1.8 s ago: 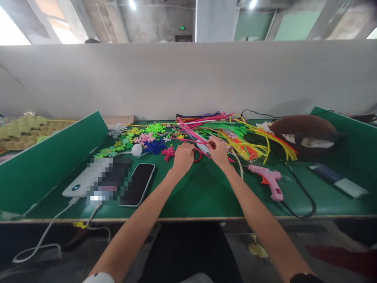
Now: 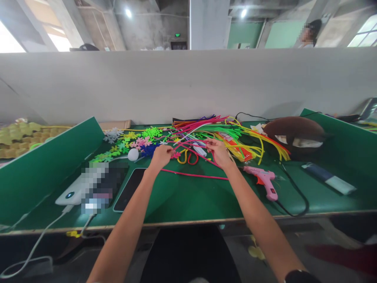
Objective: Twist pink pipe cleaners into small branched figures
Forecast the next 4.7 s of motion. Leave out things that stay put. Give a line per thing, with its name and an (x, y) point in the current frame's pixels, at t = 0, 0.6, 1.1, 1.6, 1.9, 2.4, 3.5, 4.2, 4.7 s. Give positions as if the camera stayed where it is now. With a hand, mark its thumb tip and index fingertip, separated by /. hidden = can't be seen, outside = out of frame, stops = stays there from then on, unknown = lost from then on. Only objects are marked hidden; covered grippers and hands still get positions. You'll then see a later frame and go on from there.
pink pipe cleaner: (190, 141) (196, 132) (195, 134) (191, 137) (190, 137) (191, 136) (195, 143) (198, 145) (199, 145)
left hand: (175, 152)/(175, 157) (198, 155)/(199, 158) (202, 158)/(200, 166) (200, 160)/(201, 167) (200, 160)/(200, 167) (201, 160)/(201, 166) (202, 163)/(200, 170) (204, 166)/(200, 169) (201, 160)/(200, 167)
right hand: (206, 145)/(205, 143) (201, 144)/(203, 147) (200, 145)/(200, 147) (198, 147)/(196, 148) (197, 147)/(195, 146) (197, 148)/(195, 147) (194, 158)/(193, 150) (195, 153)/(197, 148) (196, 152)/(198, 147)

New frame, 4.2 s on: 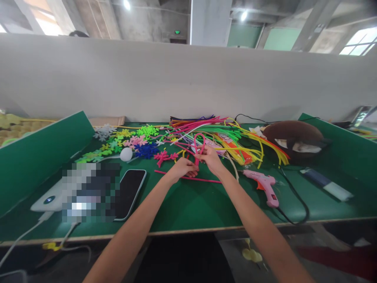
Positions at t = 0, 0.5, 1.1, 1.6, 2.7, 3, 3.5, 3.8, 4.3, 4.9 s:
pink pipe cleaner: (198, 146) (198, 146) (197, 149) (197, 149) (196, 153) (199, 156) (201, 163) stops
left hand: (203, 169)/(199, 172) (200, 162)/(199, 170) (198, 167)/(200, 171) (199, 167)/(200, 172) (200, 165)/(200, 169) (200, 168)/(199, 172) (200, 175)/(198, 180) (199, 178)/(197, 183) (199, 174)/(197, 180) (199, 174)/(198, 180)
right hand: (194, 155)/(196, 149) (195, 154)/(198, 149) (194, 155)/(197, 149) (194, 156)/(195, 150) (196, 159)/(195, 150) (198, 156)/(198, 148) (203, 153)/(204, 144) (206, 151)/(206, 142) (210, 146)/(209, 142) (210, 144)/(209, 142)

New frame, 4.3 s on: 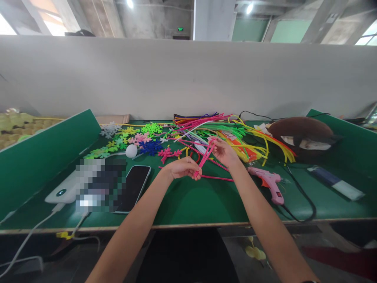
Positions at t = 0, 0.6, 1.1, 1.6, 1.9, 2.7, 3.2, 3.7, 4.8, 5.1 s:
pink pipe cleaner: (204, 158) (205, 157) (206, 157) (207, 158) (208, 156) (211, 146) (200, 152) (198, 152) stops
left hand: (202, 170)/(200, 176) (202, 170)/(201, 176) (204, 171)/(202, 177) (204, 173)/(203, 178) (206, 168)/(205, 172) (202, 156)/(203, 160) (193, 152)/(198, 151) stops
right hand: (213, 143)/(212, 138) (213, 140)/(212, 138) (212, 139)/(212, 139) (211, 139)/(213, 141) (215, 138)/(216, 138) (207, 141)/(205, 144) (200, 153)/(203, 159) (197, 155)/(200, 160) (198, 153)/(197, 155) (196, 155)/(196, 155)

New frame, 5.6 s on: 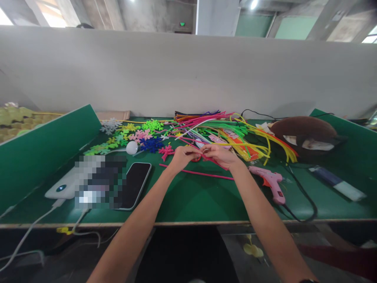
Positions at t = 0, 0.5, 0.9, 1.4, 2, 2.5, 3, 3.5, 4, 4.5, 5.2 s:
pink pipe cleaner: (204, 156) (206, 159) (207, 159) (207, 159) (208, 159) (208, 160) (205, 157) (210, 160) (211, 161) (209, 159) (199, 152)

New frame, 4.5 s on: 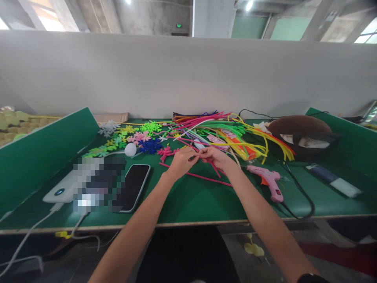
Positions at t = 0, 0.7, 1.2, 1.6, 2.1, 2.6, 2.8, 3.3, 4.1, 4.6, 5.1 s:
pink pipe cleaner: (207, 160) (197, 153) (192, 152) (200, 154) (200, 155) (196, 151) (199, 152) (203, 155) (198, 152) stops
left hand: (199, 156)/(201, 158) (196, 153)/(197, 156) (193, 152)/(190, 157) (197, 153)/(199, 156) (196, 155)/(197, 159) (195, 152)/(195, 155) (196, 154)/(199, 152) (199, 158)/(201, 159) (198, 152)/(195, 157) (193, 154)/(192, 160) (199, 150)/(196, 150)
right hand: (201, 159)/(200, 157) (197, 155)/(198, 155) (198, 153)/(191, 157) (198, 153)/(196, 156) (198, 155)/(199, 158) (198, 151)/(196, 154) (199, 153)/(199, 156) (206, 159)/(208, 160) (198, 154)/(198, 156) (199, 157)/(200, 158) (194, 150)/(199, 150)

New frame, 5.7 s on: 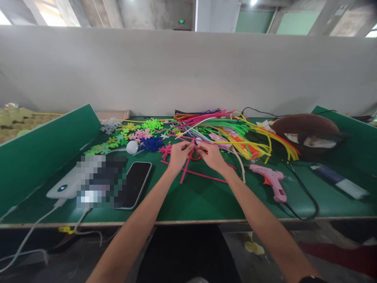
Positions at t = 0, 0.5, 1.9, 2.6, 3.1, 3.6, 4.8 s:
left hand: (195, 144)/(195, 147) (200, 149)/(197, 155) (200, 150)/(197, 155) (201, 150)/(198, 152) (194, 146)/(193, 149) (196, 152)/(194, 156) (194, 147)/(192, 152)
right hand: (199, 151)/(198, 154) (198, 146)/(195, 146) (197, 147)/(198, 149) (197, 147)/(197, 149) (195, 152)/(194, 153) (201, 149)/(198, 152) (198, 147)/(196, 147)

